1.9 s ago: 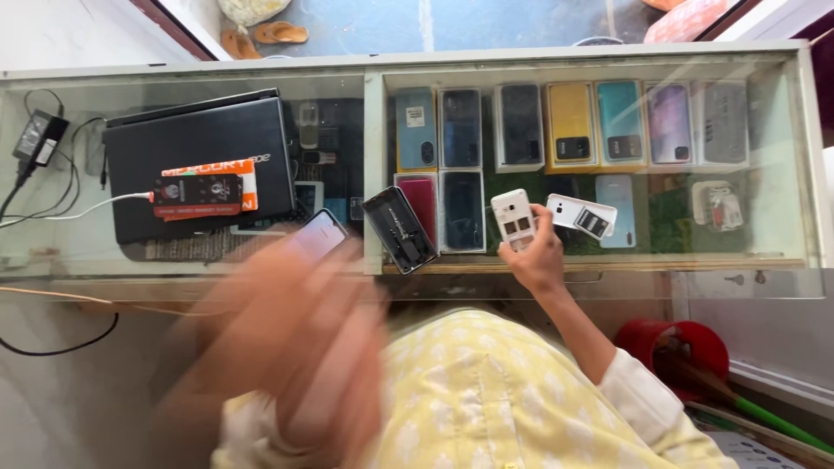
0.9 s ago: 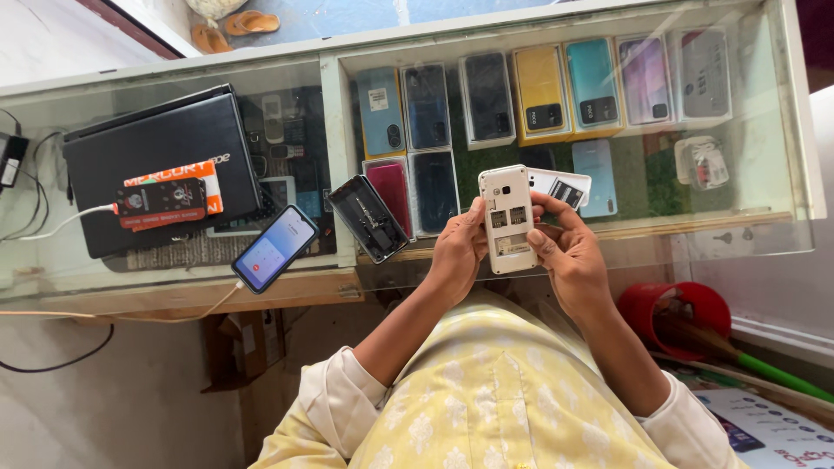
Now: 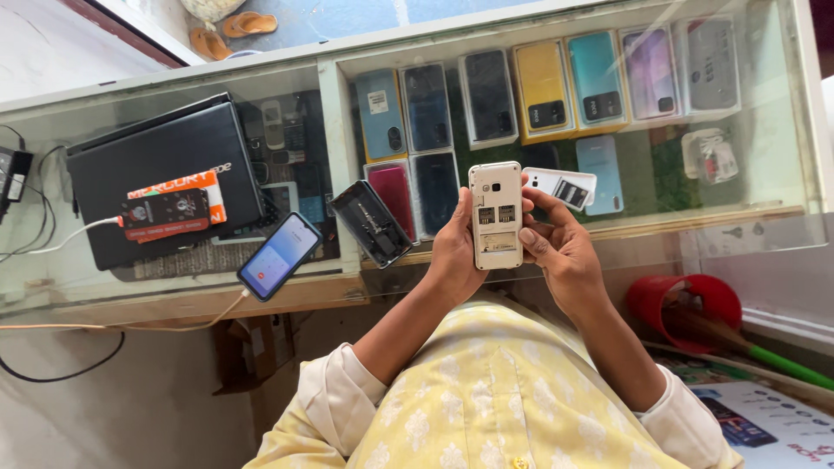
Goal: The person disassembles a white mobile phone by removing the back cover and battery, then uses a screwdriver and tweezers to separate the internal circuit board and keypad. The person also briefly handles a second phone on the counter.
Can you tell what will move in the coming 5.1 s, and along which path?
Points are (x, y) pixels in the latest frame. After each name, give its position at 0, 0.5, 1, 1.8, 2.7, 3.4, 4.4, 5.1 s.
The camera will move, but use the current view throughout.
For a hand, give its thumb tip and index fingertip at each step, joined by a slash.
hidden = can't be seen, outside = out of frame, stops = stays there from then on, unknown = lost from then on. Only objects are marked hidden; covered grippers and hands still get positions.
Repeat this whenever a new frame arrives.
white keypad phone: (496, 215) (539, 219) (546, 298) outside outside outside (571, 453) (469, 273)
green and yellow screwdriver: hidden hidden hidden hidden hidden hidden outside (604, 217)
left hand: (461, 188)/(516, 178) (500, 186)/(569, 178) (520, 249)/(590, 272) outside outside outside (573, 434)/(620, 435) (448, 247)/(500, 245)
right hand: (525, 231)/(523, 192) (569, 237)/(569, 195) (567, 325)/(591, 284) outside outside outside outside (577, 223)/(588, 211)

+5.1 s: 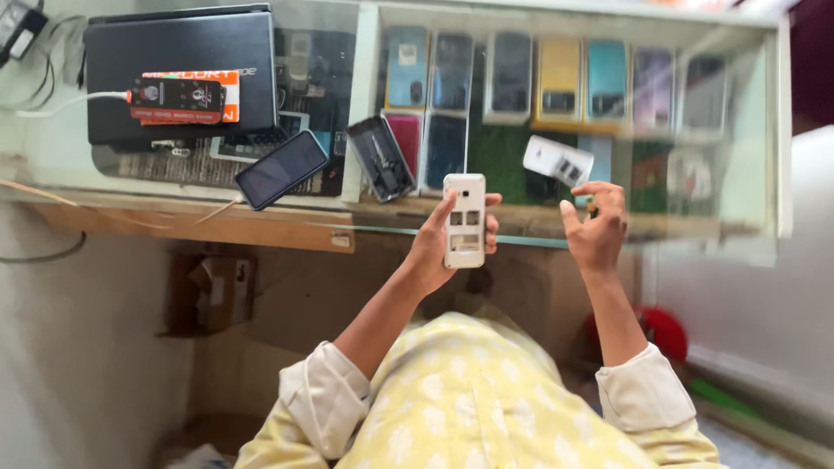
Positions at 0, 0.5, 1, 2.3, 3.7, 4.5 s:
white keypad phone: (464, 220) (450, 191) (442, 174) (442, 126) (459, 136) (463, 138)
green and yellow screwdriver: (592, 206) (543, 194) (495, 183) (482, 182) (488, 182) (490, 186)
white back cover with battery: (558, 160) (524, 165) (481, 166) (473, 126) stops
left hand: (450, 189)/(497, 199) (437, 169)/(472, 175) (437, 150)/(463, 153) (419, 100)/(472, 98) (446, 112)/(482, 123) (452, 113)/(486, 128)
right hand: (566, 208)/(578, 198) (526, 196)/(529, 171) (483, 204)/(488, 144) (476, 183)/(483, 170) (477, 179)/(489, 160) (481, 185)/(492, 171)

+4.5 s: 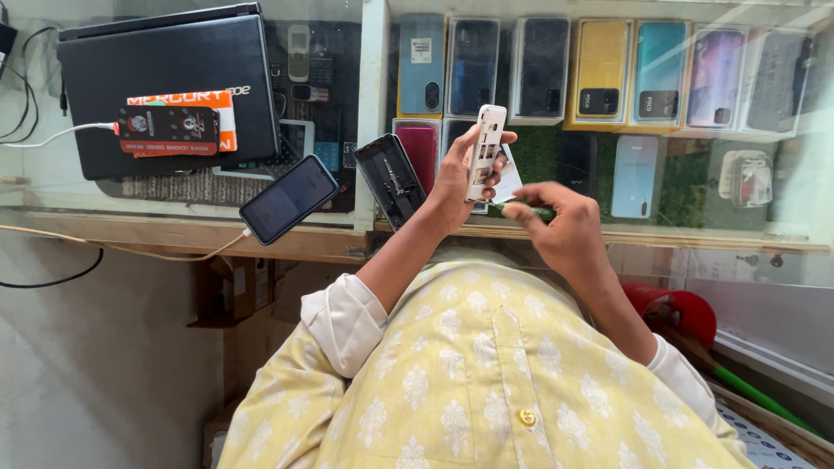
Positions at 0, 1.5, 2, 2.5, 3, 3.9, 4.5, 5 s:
white keypad phone: (486, 152) (473, 153) (466, 152) (473, 156) (473, 160) (484, 161) stops
green and yellow screwdriver: (517, 211) (540, 168) (522, 166) (521, 156) stops
left hand: (474, 126)/(513, 138) (469, 154)/(467, 141) (481, 139)/(482, 136) (493, 142)/(484, 135) (499, 151)/(481, 144) (507, 153)/(494, 145) (503, 152)/(496, 147) (491, 144)/(494, 146)
right hand: (507, 213)/(520, 195) (537, 178)/(548, 161) (516, 181)/(517, 174) (498, 202)/(498, 194) (495, 205)/(498, 201) (501, 204)/(505, 202) (500, 200)/(504, 200) (497, 192)/(500, 178)

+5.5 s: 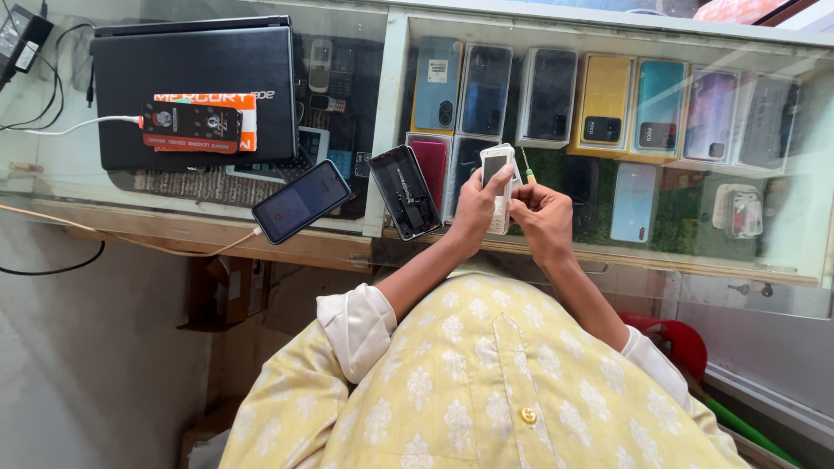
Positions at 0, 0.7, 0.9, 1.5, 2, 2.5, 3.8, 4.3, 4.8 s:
white keypad phone: (498, 189) (498, 193) (501, 195) (497, 200) (500, 204) (506, 214) (520, 215) (518, 228) (519, 188)
left hand: (504, 168)/(506, 171) (501, 193)/(502, 171) (511, 208)/(504, 173) (507, 224)/(499, 184) (507, 227)/(499, 187) (511, 241)/(507, 196) (531, 234)/(520, 196) (511, 249)/(521, 208) (509, 218)/(519, 134)
right hand: (506, 201)/(504, 196) (513, 201)/(510, 192) (514, 204)/(524, 170) (510, 205)/(515, 166) (523, 187)/(517, 170) (534, 192)/(532, 190) (562, 192)/(553, 187) (555, 217)/(555, 214) (555, 209)/(544, 176)

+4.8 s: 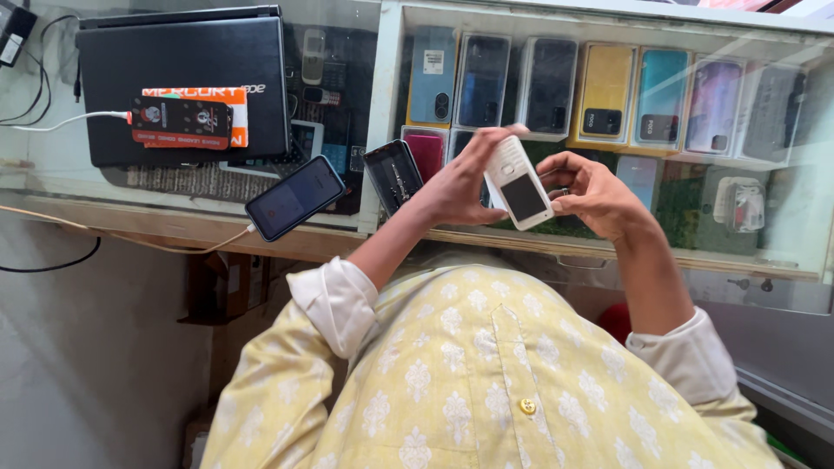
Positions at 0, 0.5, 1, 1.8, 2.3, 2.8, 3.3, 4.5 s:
white keypad phone: (516, 182) (490, 181) (498, 187) (500, 193) (501, 202) (501, 205) (513, 207) (504, 201)
left hand: (506, 214)/(517, 128) (503, 172)/(482, 137) (503, 172)/(492, 142) (503, 194)/(500, 147) (525, 204)/(506, 157) (527, 209)/(516, 166) (524, 230)/(520, 151) (493, 158)/(536, 178)
right hand: (553, 204)/(542, 170) (505, 207)/(501, 180) (513, 193)/(511, 166) (513, 190)/(512, 177) (519, 186)/(520, 161) (532, 180)/(527, 175) (542, 203)/(520, 176) (519, 177)/(521, 155)

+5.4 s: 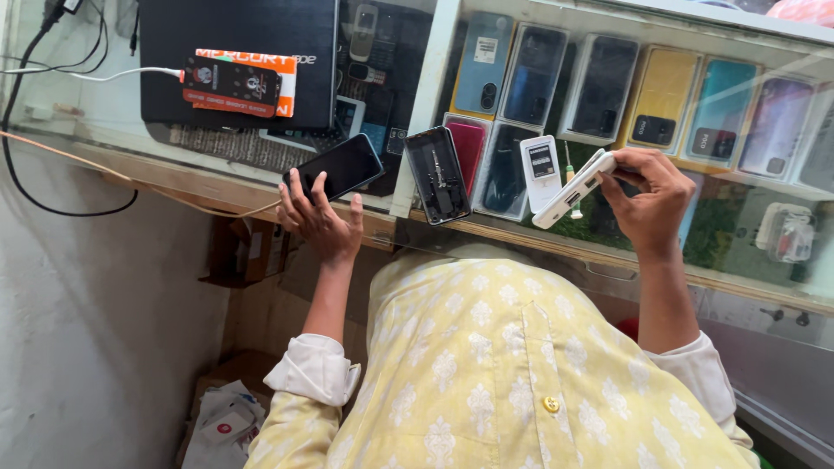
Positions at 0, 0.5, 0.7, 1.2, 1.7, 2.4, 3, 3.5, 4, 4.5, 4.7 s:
white keypad phone: (575, 189) (575, 192) (572, 194) (574, 206) (578, 214) (572, 213) (577, 210) (571, 210) (562, 206) (562, 193) (540, 191)
blue smartphone: (334, 171) (334, 171) (334, 171) (334, 171) (334, 171) (336, 170) (184, 175) (111, 142) (94, 111) (91, 121) (91, 121)
left hand: (355, 193)/(320, 175) (348, 202)/(300, 175) (341, 199)/(297, 182) (332, 196)/(300, 187) (333, 195)/(298, 185) (332, 197)/(302, 148) (216, 184)/(162, 185) (144, 147)/(107, 165) (121, 106)/(61, 117) (162, 125)/(111, 118) (394, 147)/(409, 131)
right hand: (601, 167)/(612, 153) (601, 169)/(614, 156) (600, 173)/(613, 160) (600, 186)/(613, 174) (607, 194)/(619, 182) (600, 193)/(612, 181) (608, 191)/(622, 178) (603, 194)/(619, 185) (593, 195)/(613, 182) (592, 182)/(614, 160) (570, 176)/(586, 153)

